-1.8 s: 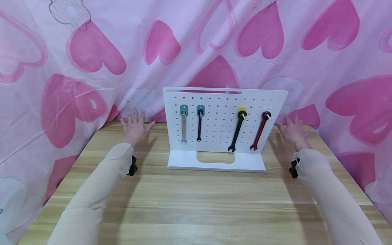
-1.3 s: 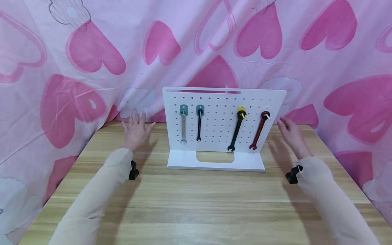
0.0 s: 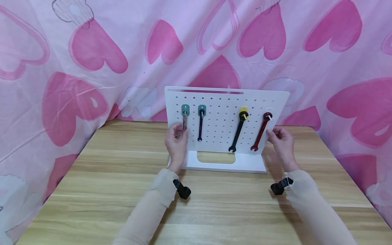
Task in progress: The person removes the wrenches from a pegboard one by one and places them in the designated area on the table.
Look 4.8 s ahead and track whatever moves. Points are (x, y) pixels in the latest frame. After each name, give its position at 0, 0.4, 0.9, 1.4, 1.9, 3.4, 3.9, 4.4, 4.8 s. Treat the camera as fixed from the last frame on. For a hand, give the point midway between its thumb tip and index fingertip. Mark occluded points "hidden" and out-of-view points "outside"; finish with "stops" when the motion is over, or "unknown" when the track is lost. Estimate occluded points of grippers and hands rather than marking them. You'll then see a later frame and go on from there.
silver wrench: (185, 127) (186, 127) (187, 128) (187, 135) (186, 140) (154, 144) (147, 152) (143, 154) (143, 155)
left hand: (184, 127) (185, 128) (187, 129) (187, 135) (185, 138) (153, 141) (146, 148) (143, 150) (143, 151)

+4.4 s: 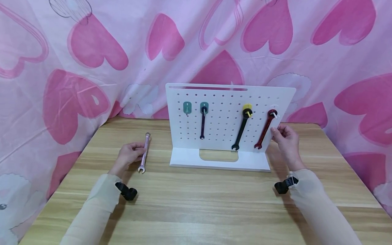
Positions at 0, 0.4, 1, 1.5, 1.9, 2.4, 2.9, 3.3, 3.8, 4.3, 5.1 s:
left hand: (145, 149) (144, 149) (144, 151) (143, 151) (142, 152) (142, 151) (151, 139) (174, 136) (195, 129) (204, 126) (205, 127)

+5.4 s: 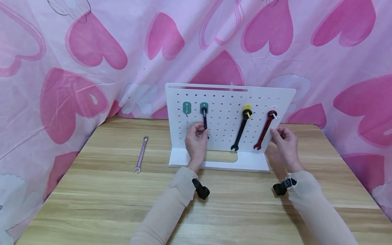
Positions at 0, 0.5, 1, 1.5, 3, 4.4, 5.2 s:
purple wrench: (205, 124) (207, 126) (206, 130) (206, 132) (205, 137) (172, 144) (145, 147)
left hand: (206, 127) (208, 128) (207, 131) (207, 135) (206, 138) (172, 146) (145, 148)

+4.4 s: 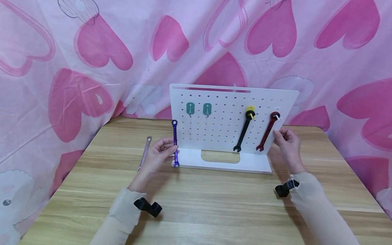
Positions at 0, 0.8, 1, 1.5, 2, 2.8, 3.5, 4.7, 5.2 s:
purple wrench: (176, 144) (149, 146) (144, 148) (136, 150) (135, 152) stops
left hand: (176, 145) (149, 148) (143, 149) (136, 150) (134, 151) (134, 153) (133, 154) (158, 141) (194, 142)

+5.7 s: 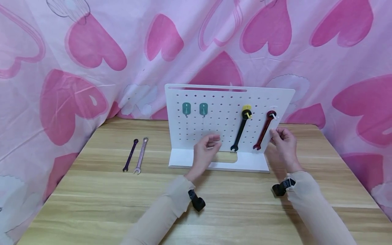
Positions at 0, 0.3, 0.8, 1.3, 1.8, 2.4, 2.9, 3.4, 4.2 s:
black ratchet wrench: (240, 131) (240, 131) (240, 131) (241, 131) (243, 131) (244, 132) (244, 133) (244, 136) (245, 139)
left hand: (221, 140) (232, 139) (238, 137) (241, 136) (244, 136) (245, 137) (246, 137) (246, 138) (247, 141)

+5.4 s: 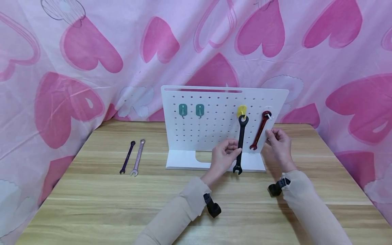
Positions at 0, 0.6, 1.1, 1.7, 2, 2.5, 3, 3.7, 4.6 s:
black ratchet wrench: (240, 145) (242, 149) (243, 147) (237, 149) (229, 152) (214, 157) (197, 158) (173, 159) (142, 158)
left hand: (242, 147) (244, 149) (245, 148) (238, 150) (231, 153) (214, 157) (197, 158) (173, 159) (143, 157)

